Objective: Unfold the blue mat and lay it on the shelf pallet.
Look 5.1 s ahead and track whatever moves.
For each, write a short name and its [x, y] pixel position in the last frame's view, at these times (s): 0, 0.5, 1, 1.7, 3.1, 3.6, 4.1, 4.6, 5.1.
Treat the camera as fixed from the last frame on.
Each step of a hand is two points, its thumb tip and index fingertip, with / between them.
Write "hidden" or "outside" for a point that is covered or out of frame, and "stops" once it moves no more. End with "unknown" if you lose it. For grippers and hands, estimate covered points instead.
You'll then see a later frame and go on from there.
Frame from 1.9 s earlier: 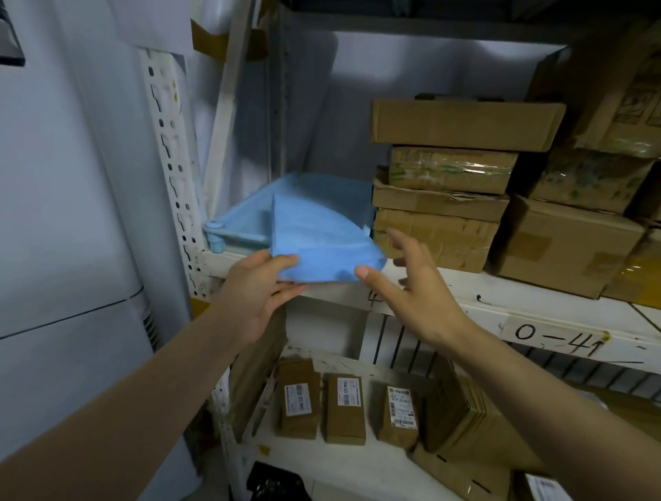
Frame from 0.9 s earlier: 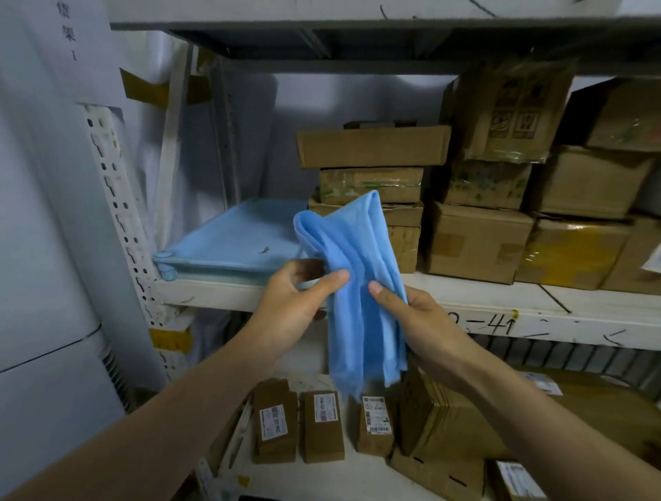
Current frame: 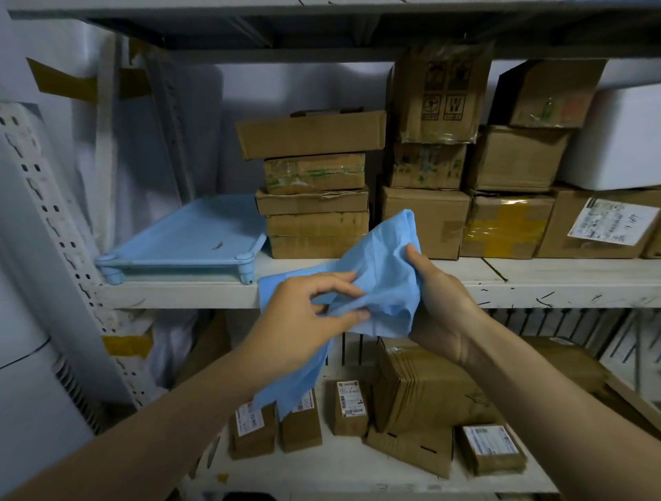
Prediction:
blue and white mat: [351, 289] [334, 326] [315, 382] [339, 382] [321, 405] [396, 411] [378, 421] [298, 408] [255, 412]
left hand: [365, 314]/[366, 287] [286, 255]/[300, 267] [302, 281]/[315, 291] [346, 327]/[342, 326] [278, 336]/[238, 285] [323, 360]/[323, 340] [299, 343]/[292, 359] [256, 321]/[274, 325] [181, 326]/[214, 330]
right hand: [401, 247]/[376, 267] [416, 290]/[412, 321] [326, 309]/[334, 284] [363, 299]/[352, 306] [372, 299]/[359, 308] [369, 288]/[349, 296] [404, 322]/[405, 319] [382, 351]/[393, 318] [355, 415]/[376, 426]

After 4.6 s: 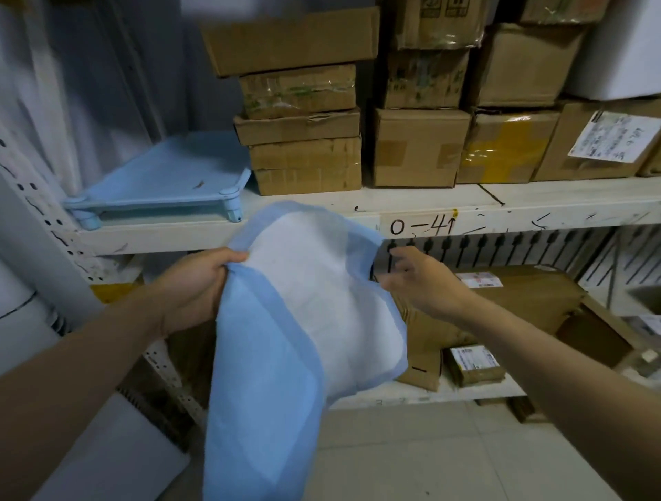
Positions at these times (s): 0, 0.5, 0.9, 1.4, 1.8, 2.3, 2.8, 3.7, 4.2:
blue and white mat: [299, 336] [258, 341] [217, 353] [261, 379] [273, 345] [270, 339] [230, 396] [306, 340] [314, 327]
left hand: [249, 256]/[269, 259] [170, 262]/[206, 265] [108, 294]/[140, 290] [123, 335]/[116, 343] [137, 309]/[135, 323] [138, 294]/[139, 305] [267, 310]/[266, 309] [194, 337]/[174, 323] [223, 315]/[223, 296]
right hand: [379, 279]/[390, 248] [354, 340]/[374, 349] [327, 336]/[327, 336] [359, 290]/[369, 285] [399, 282]/[384, 281] [393, 294]/[395, 299] [252, 339]/[253, 309] [324, 253]/[315, 258] [334, 250]/[324, 254]

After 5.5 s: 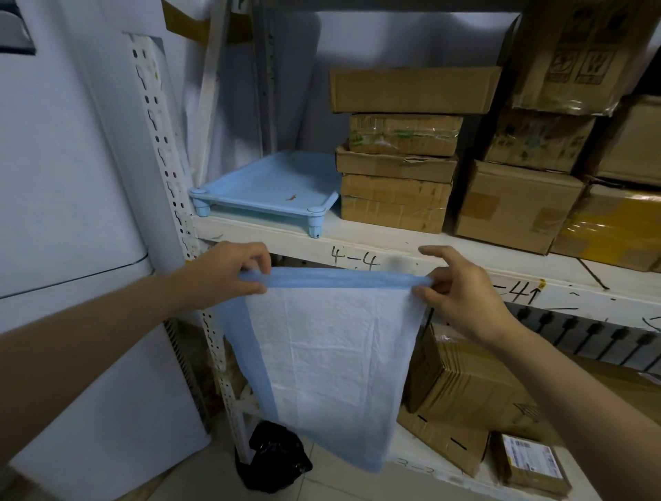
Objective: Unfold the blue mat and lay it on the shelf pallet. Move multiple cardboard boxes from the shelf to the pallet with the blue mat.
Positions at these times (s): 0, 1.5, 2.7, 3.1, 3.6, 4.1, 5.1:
blue and white mat: [328, 356] [265, 228] [297, 198] [295, 193] [293, 191] [293, 184] [294, 199]
left hand: [268, 288]/[269, 274] [271, 147]/[256, 129] [291, 187]/[272, 183] [289, 186]/[281, 179] [290, 193]/[283, 181] [289, 185]/[282, 176] [366, 50]/[364, 102]
right hand: [414, 287]/[414, 261] [290, 163]/[321, 141] [311, 185]/[312, 177] [319, 181]/[320, 179] [323, 180]/[324, 178] [310, 188]/[309, 184] [473, 47]/[482, 105]

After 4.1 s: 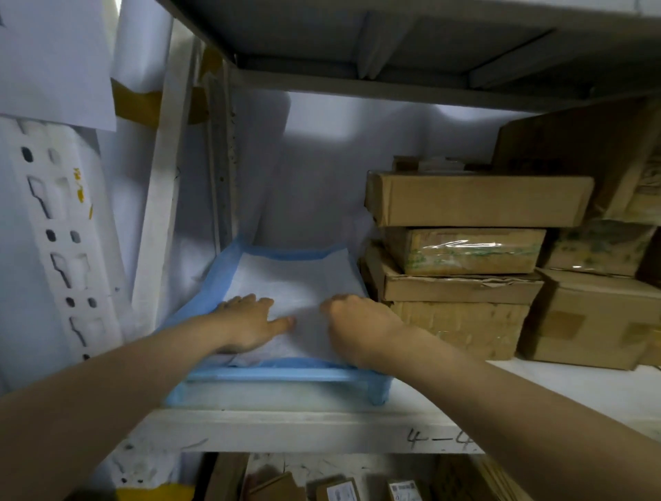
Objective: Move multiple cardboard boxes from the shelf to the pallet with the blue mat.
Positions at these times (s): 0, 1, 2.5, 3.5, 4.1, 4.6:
blue and white mat: [289, 305] [294, 327] stops
wide flat plain cardboard box: [478, 200] [469, 202] [372, 156] [300, 180] [277, 198] [283, 225]
small taped cardboard box with green marks: [470, 251] [476, 254] [320, 247] [295, 255] [282, 269] [282, 269]
left hand: [295, 316]/[271, 295] [447, 158]/[412, 211] [254, 230]/[250, 226] [270, 251]/[263, 258] [213, 187]/[208, 202] [238, 211]/[216, 222]
right hand: [337, 324]/[327, 313] [588, 162]/[540, 210] [460, 152]/[463, 169] [358, 165]/[353, 174] [328, 182]/[330, 187] [324, 202]/[320, 200]

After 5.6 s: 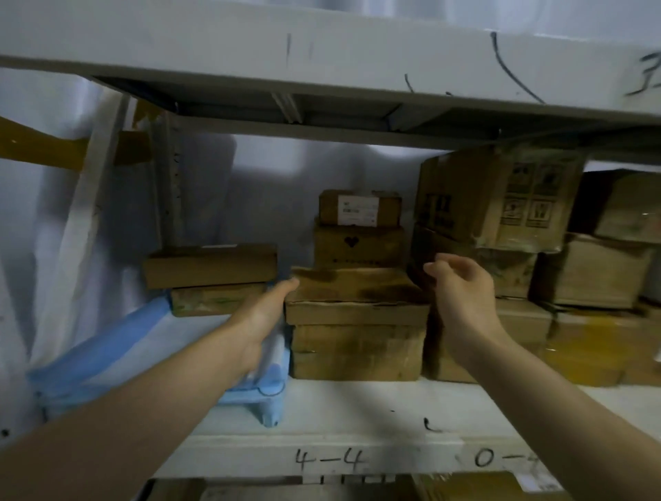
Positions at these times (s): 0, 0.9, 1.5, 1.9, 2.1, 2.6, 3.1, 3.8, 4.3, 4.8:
thin worn cardboard box: [357, 300] [350, 281] [335, 283] [351, 292] [346, 293] [340, 254] [246, 211] [197, 185] [206, 172] [204, 182]
thick taped cardboard box: [356, 352] [356, 352] [356, 352] [356, 352] [355, 347] [359, 318] [354, 290] [243, 248] [232, 227] [226, 233]
left hand: [297, 276]/[290, 292] [294, 286]/[288, 280] [283, 286]/[276, 281] [294, 297]/[295, 297] [289, 297]/[291, 296] [278, 264]/[285, 266] [179, 214]/[189, 219] [136, 177]/[140, 184] [140, 166]/[145, 166] [152, 169]/[154, 180]
right hand: [430, 262]/[434, 250] [433, 285]/[424, 293] [408, 306]/[411, 323] [404, 304]/[411, 321] [402, 303]/[415, 318] [418, 291]/[423, 311] [416, 263]/[422, 284] [296, 211]/[308, 234] [267, 182]/[279, 210] [254, 191]/[264, 212]

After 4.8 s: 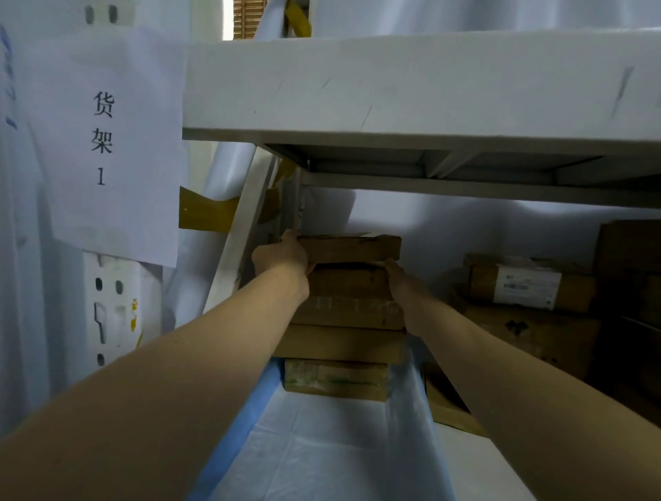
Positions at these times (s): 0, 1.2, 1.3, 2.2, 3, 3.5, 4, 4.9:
small cardboard box with white label: [529, 285] [529, 285] [529, 285] [529, 285] [532, 281] [545, 285] [536, 316] [545, 356]
cardboard box with heart logo: [532, 339] [532, 339] [532, 339] [532, 339] [545, 347] [554, 368] [559, 440] [333, 423]
left hand: [289, 229]/[286, 239] [295, 247]/[262, 264] [322, 268]/[293, 276] [500, 290]/[462, 314] [507, 291]/[514, 331] [502, 310]/[498, 335] [479, 373]/[477, 397] [266, 373]/[269, 406]
right hand: [389, 255]/[391, 276] [449, 323]/[450, 330] [469, 329]/[467, 339] [614, 292]/[629, 298] [598, 256]/[602, 273] [622, 258]/[622, 284] [657, 279]/[635, 293] [643, 352]/[651, 379]

